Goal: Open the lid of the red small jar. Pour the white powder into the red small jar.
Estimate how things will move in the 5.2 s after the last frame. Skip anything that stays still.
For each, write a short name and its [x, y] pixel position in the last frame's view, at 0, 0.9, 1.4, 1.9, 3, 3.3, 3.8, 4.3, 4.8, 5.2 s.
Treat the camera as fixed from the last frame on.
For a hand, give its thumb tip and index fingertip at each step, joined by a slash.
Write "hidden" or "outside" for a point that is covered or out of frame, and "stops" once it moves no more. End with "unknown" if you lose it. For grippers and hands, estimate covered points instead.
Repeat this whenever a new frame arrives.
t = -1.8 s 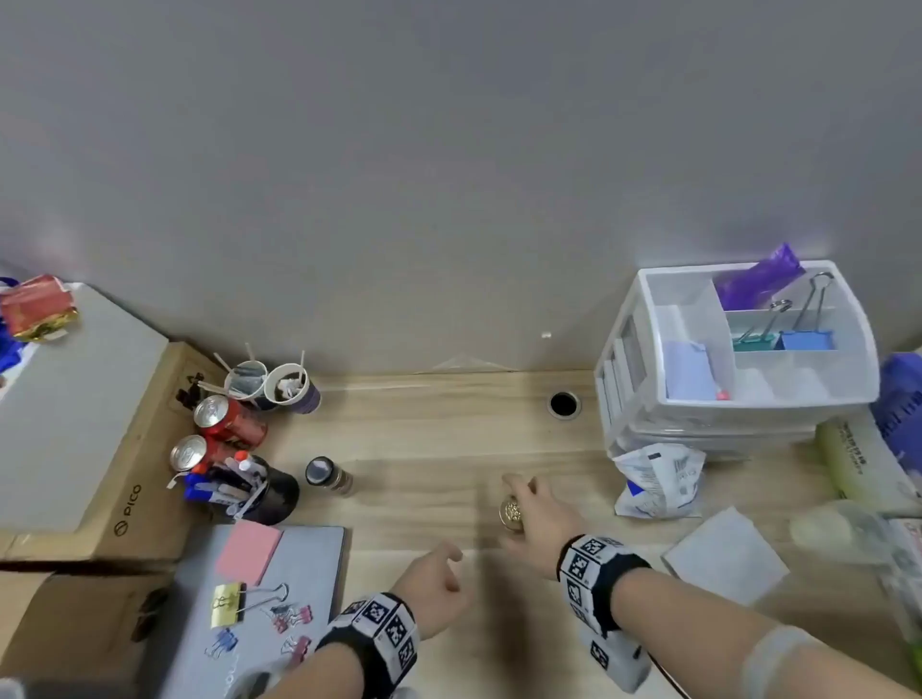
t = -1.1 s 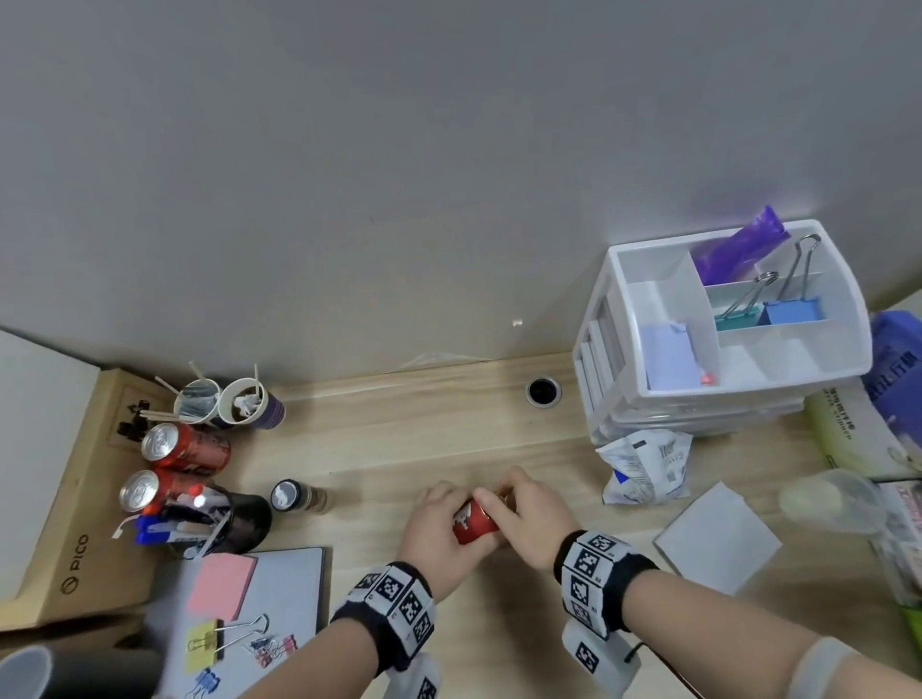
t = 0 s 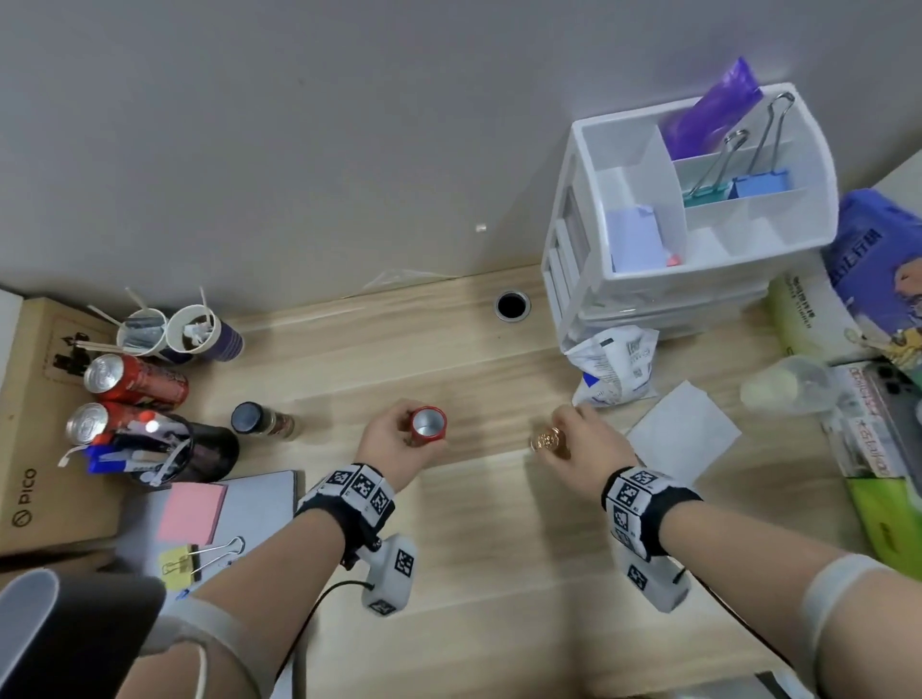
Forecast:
small red jar: [426, 425] [444, 400] [478, 386] [472, 384] [465, 396] stops
white and blue powder bag: [614, 365] [617, 373] [539, 439] [518, 440] [511, 437] stops
left hand: [443, 448]/[432, 420] [462, 419]/[450, 392] [492, 408]/[487, 370] [484, 408]/[482, 368] [473, 426]/[472, 384] [475, 432]/[473, 387] stops
right hand: [539, 448]/[555, 429] [605, 384]/[624, 369] [537, 451]/[526, 426] [517, 454]/[499, 427] [507, 447]/[493, 435] stops

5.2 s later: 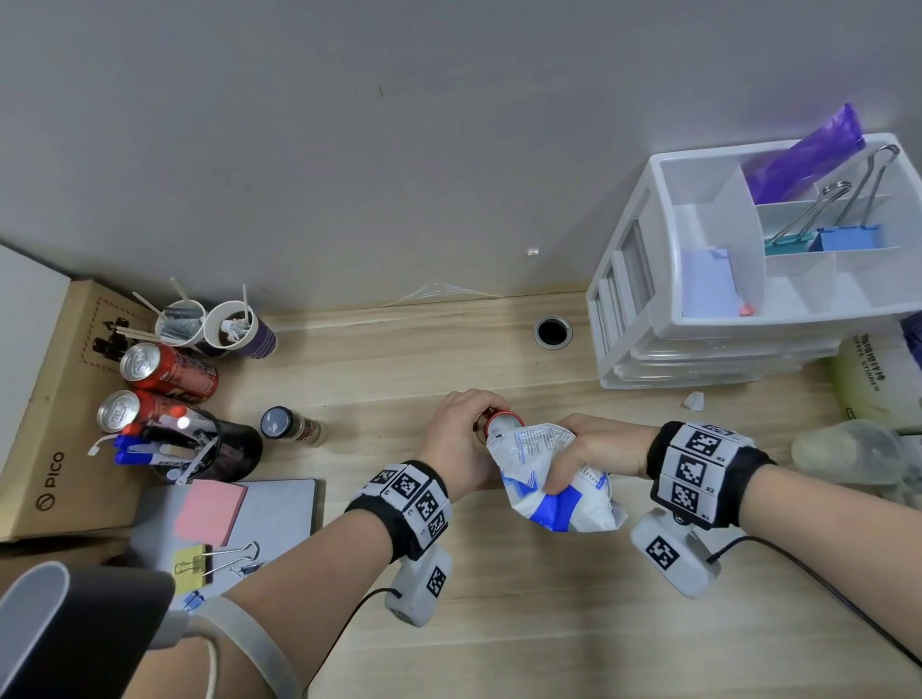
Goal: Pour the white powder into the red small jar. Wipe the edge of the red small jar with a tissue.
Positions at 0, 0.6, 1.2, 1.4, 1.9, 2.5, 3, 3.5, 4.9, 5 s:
small red jar: [501, 425] [500, 419] [501, 406] [504, 404] [516, 398] [516, 414] [521, 424] [534, 427] [522, 415] [526, 418]
white and blue powder bag: [552, 477] [549, 478] [548, 465] [555, 464] [673, 414] [680, 404] stops
white tissue: [754, 464] [754, 464] [754, 464] [754, 464] [754, 464] [754, 464] [708, 475] [600, 438] [565, 409] [564, 393]
left hand: [511, 466]/[509, 416] [520, 446]/[513, 409] [524, 426]/[508, 398] [527, 425]/[510, 394] [534, 425]/[520, 388] [534, 440]/[522, 403] [539, 453]/[529, 414] [549, 454]/[544, 412] [541, 443]/[539, 401] [540, 449]/[543, 402]
right hand: [544, 486]/[530, 475] [548, 495]/[539, 469] [556, 480]/[559, 454] [552, 480]/[550, 444] [663, 432]/[674, 421] [641, 423]/[689, 410] [688, 482]/[721, 476] [600, 437]/[576, 419] [554, 419]/[551, 427] [553, 402]/[546, 408]

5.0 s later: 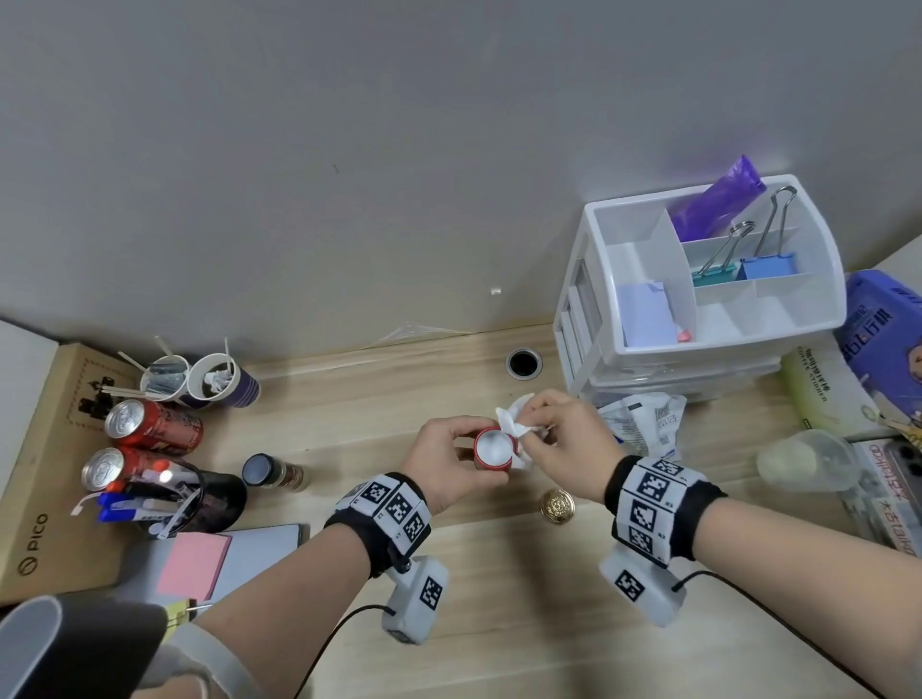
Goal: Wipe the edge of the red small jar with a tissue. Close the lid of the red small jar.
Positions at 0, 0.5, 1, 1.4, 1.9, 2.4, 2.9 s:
small red jar: [494, 450] [480, 452] [467, 455] [473, 468] stops
round gold lid: [556, 506] [556, 506] [556, 506] [555, 504] [506, 457] [479, 461] [481, 464]
white tissue: [516, 425] [485, 474] [503, 475] [518, 475] [535, 476] [510, 477] [511, 479]
left hand: [509, 479]/[509, 433] [508, 481]/[508, 447] [480, 483]/[476, 445] [483, 496]/[481, 460] [488, 495]/[484, 458] [496, 490]/[495, 462] [491, 491]/[492, 458]
right hand: [519, 433]/[512, 439] [496, 460]/[478, 473] [563, 492]/[576, 495] [554, 514]/[556, 488] [506, 471]/[505, 453] [475, 471]/[470, 452] [477, 474]/[472, 448]

